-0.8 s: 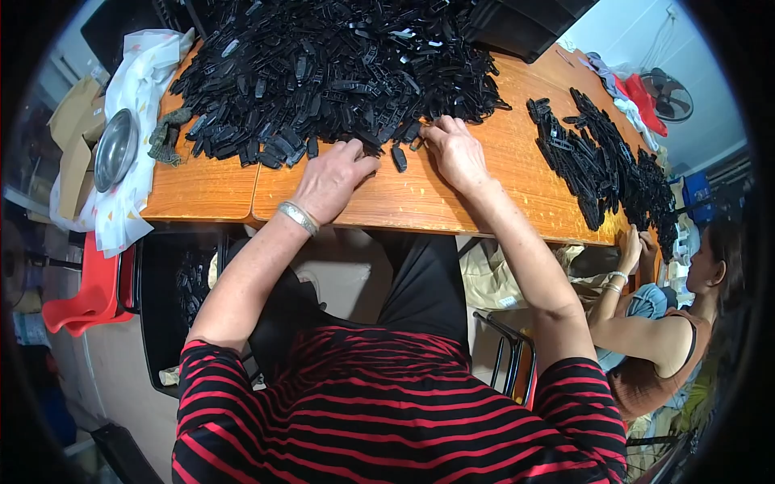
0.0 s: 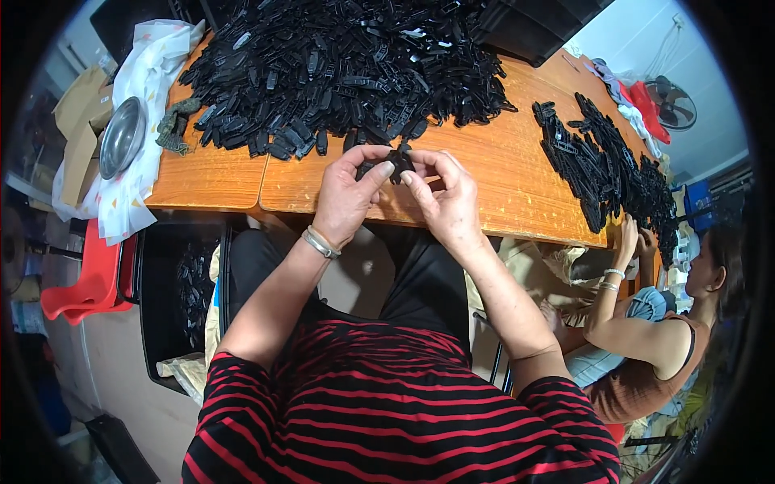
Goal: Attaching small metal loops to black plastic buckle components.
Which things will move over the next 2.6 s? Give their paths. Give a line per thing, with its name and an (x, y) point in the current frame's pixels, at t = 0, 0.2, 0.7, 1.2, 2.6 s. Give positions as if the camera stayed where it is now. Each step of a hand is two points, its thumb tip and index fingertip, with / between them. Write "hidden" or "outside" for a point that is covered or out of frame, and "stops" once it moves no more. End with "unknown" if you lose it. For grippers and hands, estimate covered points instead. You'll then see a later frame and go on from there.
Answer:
black plastic buckle piece: (390, 163) (389, 164) (371, 190) hidden hidden
left hand: (390, 166)/(391, 156) (387, 167)/(387, 154) (385, 186)/(389, 179) (246, 193)/(261, 208) (396, 160)/(399, 157)
right hand: (407, 176)/(413, 155) (405, 179)/(408, 158) (382, 205)/(399, 172) (368, 198)/(375, 179) (442, 167)/(430, 156)

